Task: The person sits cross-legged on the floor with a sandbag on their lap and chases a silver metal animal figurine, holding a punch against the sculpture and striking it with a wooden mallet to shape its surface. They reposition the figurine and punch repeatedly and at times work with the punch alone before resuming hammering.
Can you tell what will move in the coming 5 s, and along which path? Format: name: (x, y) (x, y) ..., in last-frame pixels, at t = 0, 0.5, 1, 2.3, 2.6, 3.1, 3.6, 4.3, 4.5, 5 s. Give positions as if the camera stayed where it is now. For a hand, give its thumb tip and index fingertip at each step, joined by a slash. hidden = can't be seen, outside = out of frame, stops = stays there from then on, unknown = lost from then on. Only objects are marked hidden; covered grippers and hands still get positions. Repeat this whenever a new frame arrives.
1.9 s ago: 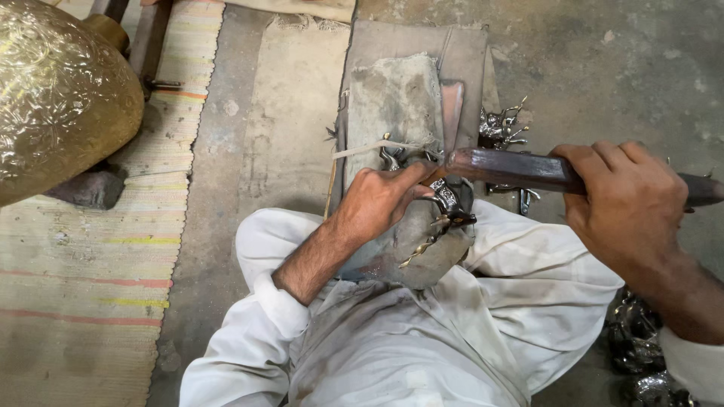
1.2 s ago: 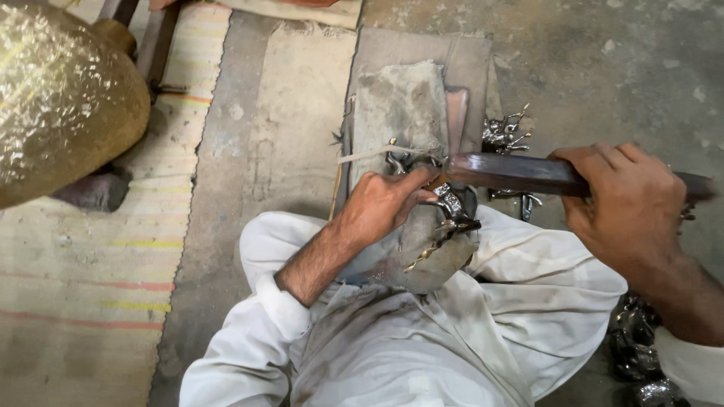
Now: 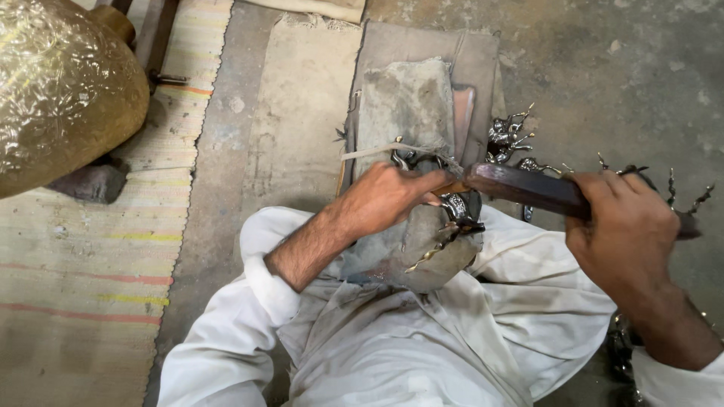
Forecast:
dark wooden mallet stick: (579, 200) (579, 186) (591, 184) (580, 204) (576, 209) (553, 164) (552, 144) stops
small brown punch with red grip: (447, 189) (441, 181) (446, 183) (445, 188) (431, 179) (400, 179) (396, 184) (403, 180) stops
left hand: (428, 201)/(445, 177) (431, 197)/(433, 174) (426, 197)/(443, 173) (424, 200)/(444, 180) (420, 194)/(432, 170) (410, 194)/(401, 175) (411, 196)/(404, 175) (408, 195)/(409, 172) (406, 198)/(412, 175) (403, 196)/(404, 180)
right hand: (575, 211)/(575, 179) (573, 200)/(561, 164) (569, 195)/(586, 167) (571, 212)/(565, 183) (564, 227)/(557, 185) (543, 170)/(546, 144) (543, 163)/(522, 119) (567, 155)/(542, 125) (572, 152)/(548, 129) (568, 161)/(543, 132)

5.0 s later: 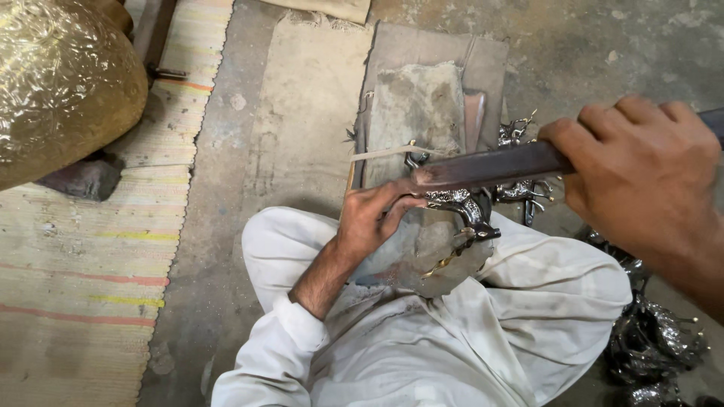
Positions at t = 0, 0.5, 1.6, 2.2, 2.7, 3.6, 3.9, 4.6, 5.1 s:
dark wooden mallet stick: (571, 154) (543, 143) (550, 158) (529, 123) (512, 118) (518, 127) (529, 136) (535, 141) (514, 124)
small brown punch with red grip: (412, 187) (408, 184) (395, 175) (396, 180) (407, 179) (414, 185) (413, 178) (405, 175) (405, 176)
left hand: (411, 199)/(413, 183) (412, 197)/(410, 181) (400, 184)/(392, 170) (409, 197)/(405, 175) (408, 195)/(407, 173) (405, 195)/(413, 179) (403, 196)/(414, 174) (413, 193)/(408, 172) (406, 195)/(408, 172)
right hand: (581, 168)/(558, 139) (569, 172)/(541, 118) (582, 184)/(563, 147) (551, 126)/(528, 117) (556, 145)/(536, 108) (566, 164)/(549, 113) (589, 168)/(565, 133) (570, 172)/(557, 134) (572, 157)/(544, 121)

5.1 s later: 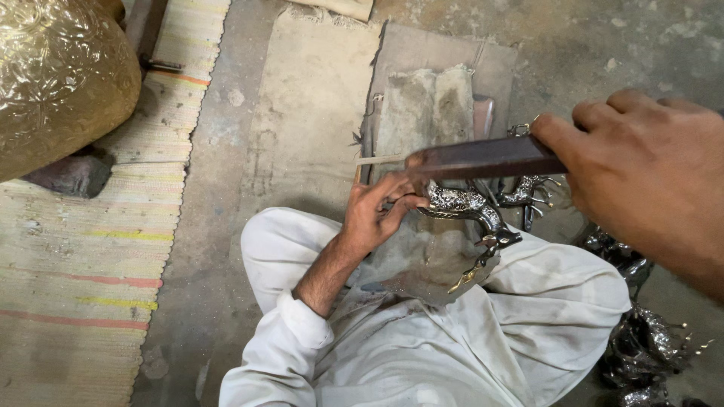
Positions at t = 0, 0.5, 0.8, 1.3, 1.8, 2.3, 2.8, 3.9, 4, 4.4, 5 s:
dark wooden mallet stick: (566, 151) (575, 144) (577, 126) (565, 143) (588, 171) (525, 306) (523, 303) (523, 303) (523, 303) (523, 303) hidden
small brown punch with red grip: (409, 181) (412, 183) (415, 184) (417, 187) (354, 182) (314, 214) (348, 202) (411, 254) (410, 240) (406, 179) (370, 231)
silver deer figurine: (459, 202) (459, 202) (459, 202) (459, 202) (459, 202) (459, 202) (459, 202) (511, 230) (516, 232) (455, 235) (440, 222)
grey cloth-covered sandbag support: (424, 137) (424, 137) (424, 137) (424, 137) (424, 137) (424, 137) (424, 137) (424, 167) (426, 159) (426, 143) (423, 151)
left hand: (410, 199)/(413, 176) (404, 199)/(415, 176) (406, 199)/(418, 176) (408, 197)/(419, 178) (365, 188)/(354, 184) (324, 218)/(314, 204) (355, 210)/(351, 197) (420, 261)/(411, 235) (421, 248)/(411, 215) (419, 206)/(423, 172) (385, 236)/(389, 215)
right hand: (583, 169)/(556, 131) (586, 175)/(564, 129) (573, 151)/(565, 108) (593, 174)/(572, 136) (600, 212)/(608, 183) (483, 298)/(498, 277) (492, 270)/(494, 256) (542, 235)/(534, 224) (548, 245)/(539, 235) (473, 238)/(471, 229) (441, 229)/(438, 217)

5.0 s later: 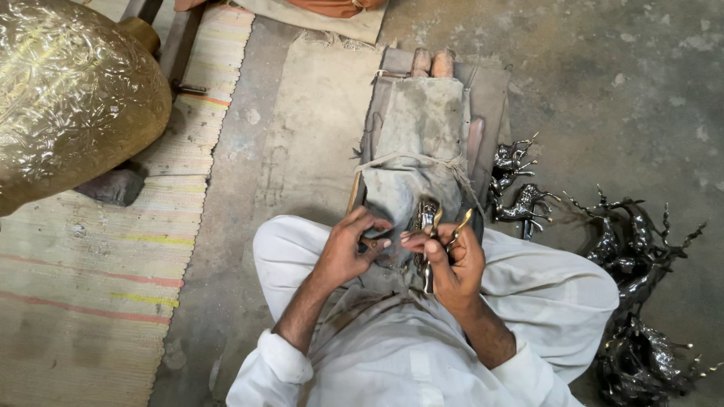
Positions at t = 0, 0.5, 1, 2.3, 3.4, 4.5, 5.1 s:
small brown punch with red grip: (369, 241) (354, 219) hidden (309, 196) hidden (342, 196) (371, 206)
thin beige strap: (416, 157) (416, 157) (414, 159) (374, 235) (391, 258) (400, 251) (408, 261)
left hand: (383, 246)/(387, 227) (360, 210)/(372, 192) (378, 188)/(378, 161) (318, 197)/(324, 187) (376, 167)/(371, 159) (351, 201)/(342, 180) (382, 217)/(374, 197)
right hand: (431, 241)/(430, 230) (407, 258)/(420, 244) (397, 266)/(435, 221) (397, 266)/(423, 233) (399, 302)/(436, 210) (414, 268)/(417, 251) (421, 281)/(421, 264)

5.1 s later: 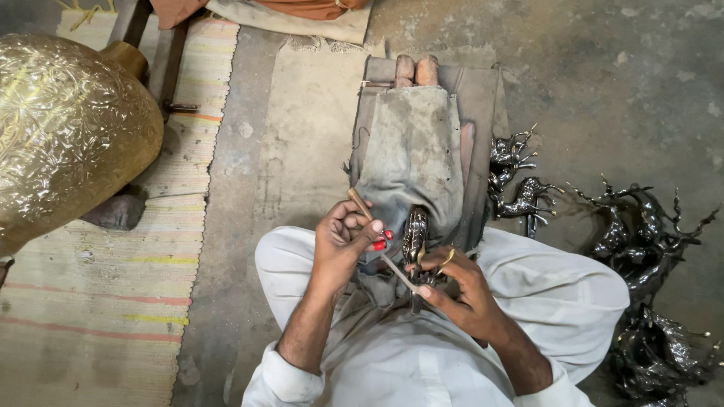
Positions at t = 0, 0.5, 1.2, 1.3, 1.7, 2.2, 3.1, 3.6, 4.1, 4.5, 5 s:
dark wooden mallet stick: hidden (475, 295) (548, 264) (544, 262) (512, 212) (504, 171) (510, 145) (505, 157) (500, 171) (513, 143) (507, 160)
small brown punch with red grip: (368, 215) (380, 208) (424, 187) (422, 186) (420, 186) (423, 187) stops
thin beige strap: (403, 277) (412, 291) stops
left hand: (379, 225)/(370, 205) (390, 220)/(385, 199) (430, 201)/(420, 179) (429, 200)/(419, 179) (425, 202)/(416, 178) (426, 209)/(421, 183) (425, 210)/(419, 186) stops
right hand: (422, 289)/(421, 271) (461, 280)/(471, 253) (536, 275)/(525, 260) (531, 270)/(515, 256) (495, 227)/(490, 211) (508, 195)/(513, 172) (501, 184)/(507, 163) (498, 187)/(502, 166) (497, 189)/(493, 161) (502, 183)/(507, 161) (503, 185)/(508, 162)

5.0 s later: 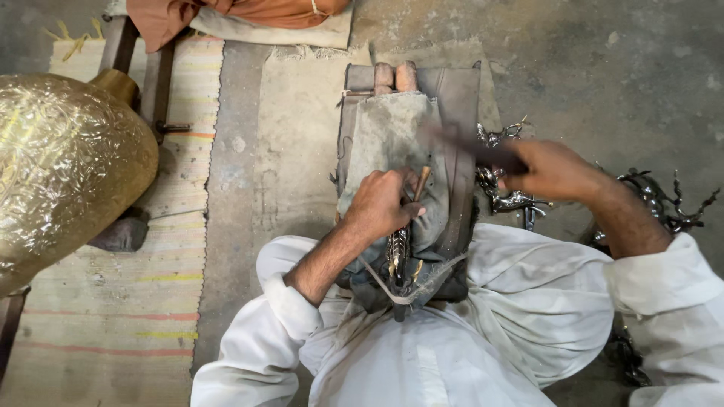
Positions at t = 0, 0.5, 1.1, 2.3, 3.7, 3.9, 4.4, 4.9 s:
dark wooden mallet stick: (498, 156) (496, 171) (509, 148) (504, 182) (517, 176) (514, 187) (509, 195) (518, 179)
small brown punch with red grip: (419, 192) (418, 193) (416, 195) (416, 203) (418, 208) (419, 213) (419, 217) (411, 215)
left hand: (419, 211)/(411, 193) (420, 215)/(411, 196) (419, 215)/(414, 194) (417, 220)/(411, 198) (418, 225)/(413, 201) (420, 229)/(419, 202) (421, 229)/(419, 204) (413, 230)/(412, 202)
right hand: (495, 181)/(499, 157) (501, 189)/(498, 162) (506, 187)/(512, 163) (517, 201)/(509, 168) (521, 200)/(524, 172) (522, 206)/(524, 175) (513, 212)/(515, 184) (502, 203)/(513, 180)

